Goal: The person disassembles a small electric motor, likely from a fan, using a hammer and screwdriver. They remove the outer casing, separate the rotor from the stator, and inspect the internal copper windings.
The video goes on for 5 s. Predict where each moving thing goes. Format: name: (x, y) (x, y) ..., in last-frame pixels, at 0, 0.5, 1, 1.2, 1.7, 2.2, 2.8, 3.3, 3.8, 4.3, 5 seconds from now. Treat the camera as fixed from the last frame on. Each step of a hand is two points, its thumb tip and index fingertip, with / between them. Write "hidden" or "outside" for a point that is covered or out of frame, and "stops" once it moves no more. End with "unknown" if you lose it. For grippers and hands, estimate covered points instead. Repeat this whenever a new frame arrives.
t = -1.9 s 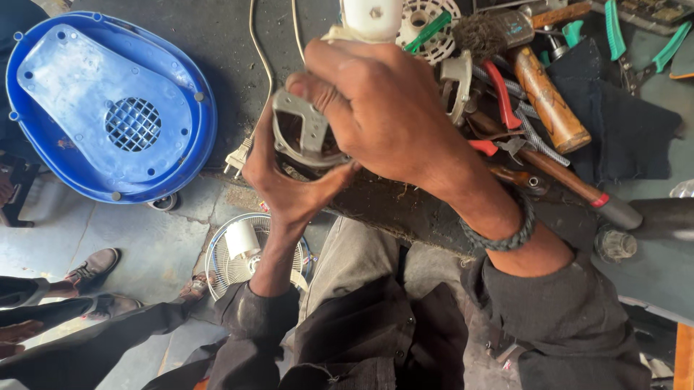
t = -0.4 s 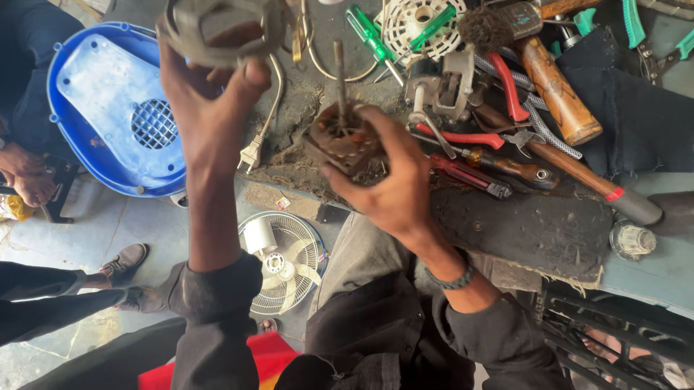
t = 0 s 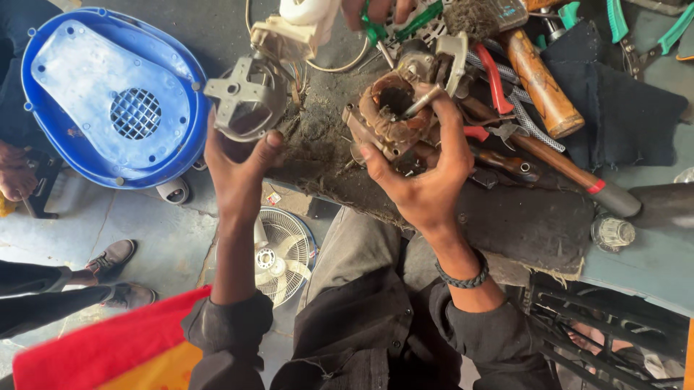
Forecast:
grey metal motor end cover: (245, 95) (257, 120) stops
stator with copper windings: (390, 117) (502, 64) (564, 108) (544, 114) (515, 121) (499, 130) (482, 151) (484, 148) (442, 151) (416, 149) (413, 190)
rotor with steel shaft: (399, 114) (384, 142) (395, 166) (364, 143) (347, 114) (357, 122) stops
left hand: (276, 134)/(236, 92) (308, 164)/(242, 123) (403, 186)/(394, 136) (378, 159)/(366, 117) (356, 128)/(353, 102) (378, 150)/(372, 120) (413, 164)/(415, 140) (436, 193)/(420, 129) (445, 214)/(409, 104) (415, 205)/(387, 106) (400, 227)/(381, 123)
right hand: (365, 148)/(421, 92) (489, 107)/(556, 60) (629, 132)/(537, 97) (615, 139)/(529, 98) (590, 153)/(498, 101) (569, 162)/(495, 110) (547, 193)/(495, 119) (561, 199)/(513, 120) (492, 200)/(442, 134) (462, 201)/(454, 165) (457, 238)/(430, 165)

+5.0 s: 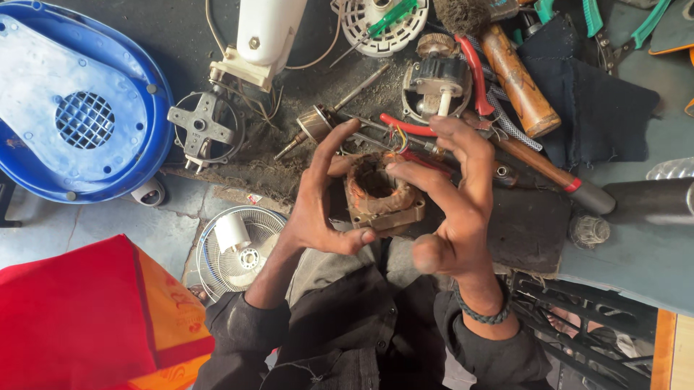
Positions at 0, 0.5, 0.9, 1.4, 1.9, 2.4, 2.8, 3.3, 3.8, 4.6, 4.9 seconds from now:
stator with copper windings: (384, 192) (384, 195) (384, 197) (383, 198) (359, 238) (376, 273) (382, 273) (371, 271) (362, 260) stops
left hand: (371, 232)/(348, 121) (378, 234)/(352, 126) (376, 237)/(351, 129) (369, 240)/(345, 137) (315, 267)/(351, 128) (330, 287)/(365, 134) (342, 289)/(365, 137) (329, 295)/(352, 131) (338, 308)/(334, 128) (331, 277)/(341, 113) (333, 275)/(346, 116)
right hand: (424, 248)/(399, 166) (422, 217)/(381, 160) (420, 219)/(381, 170) (452, 206)/(393, 159) (388, 316)/(428, 195) (410, 335)/(449, 227) (412, 331)/(443, 224) (377, 303)/(430, 224) (387, 307)/(429, 226) (380, 313)/(432, 240) (385, 315)/(433, 241)

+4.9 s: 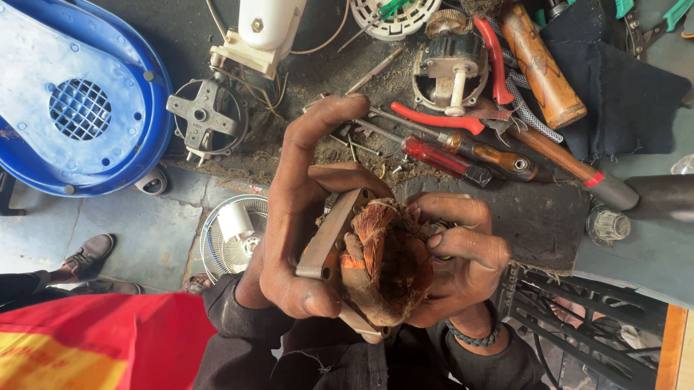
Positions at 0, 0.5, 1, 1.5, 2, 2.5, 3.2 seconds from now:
left hand: (329, 294)/(348, 101) (327, 305)/(349, 106) (325, 276)/(347, 94) (316, 260)/(343, 92) (312, 261)/(343, 94) (316, 266)/(346, 97) (340, 273)/(357, 106)
right hand: (392, 316)/(444, 238) (379, 310)/(404, 235) (373, 298)/(426, 239) (385, 300)/(461, 232) (379, 303)/(459, 228) (368, 290)/(443, 222) (363, 285)/(417, 224)

